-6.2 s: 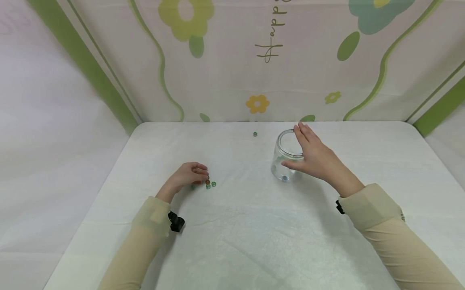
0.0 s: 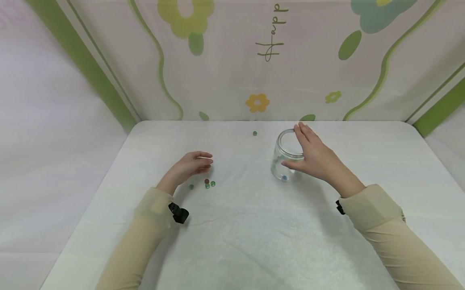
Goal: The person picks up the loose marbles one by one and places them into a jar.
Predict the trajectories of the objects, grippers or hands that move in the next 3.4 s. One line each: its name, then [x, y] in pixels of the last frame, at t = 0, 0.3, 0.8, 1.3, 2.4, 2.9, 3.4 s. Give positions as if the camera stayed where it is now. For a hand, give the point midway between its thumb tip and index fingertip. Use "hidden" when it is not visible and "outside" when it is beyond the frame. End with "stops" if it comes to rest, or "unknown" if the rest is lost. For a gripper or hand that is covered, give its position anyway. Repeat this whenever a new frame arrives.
reddish-brown glass marble: [206, 181] [206, 181] [206, 181] [206, 181] [208, 181] [207, 168] [220, 155]

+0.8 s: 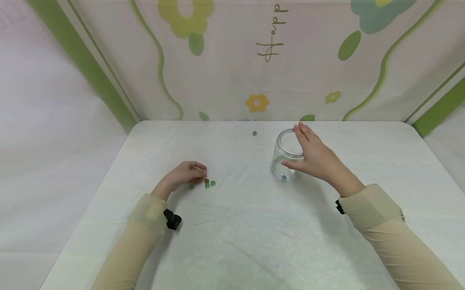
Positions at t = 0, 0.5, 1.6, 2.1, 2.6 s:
reddish-brown glass marble: [206, 181] [206, 181] [208, 180] [207, 168] [220, 154]
left hand: [205, 172] [208, 176] [208, 178] [205, 166] [215, 152]

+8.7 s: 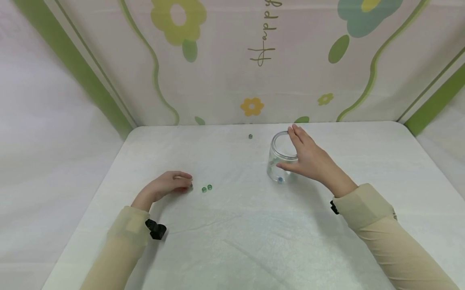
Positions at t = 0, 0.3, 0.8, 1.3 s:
green glass marble: [190, 186] [193, 180] [201, 172] [217, 159]
left hand: [190, 182] [191, 176] [198, 169] [213, 157]

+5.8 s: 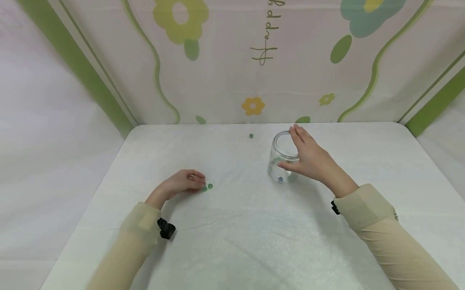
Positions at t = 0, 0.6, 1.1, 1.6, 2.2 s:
green glass marble: [205, 188] [205, 189] [206, 183] [214, 167] [227, 150]
left hand: [203, 183] [204, 186] [206, 180] [211, 164] [223, 149]

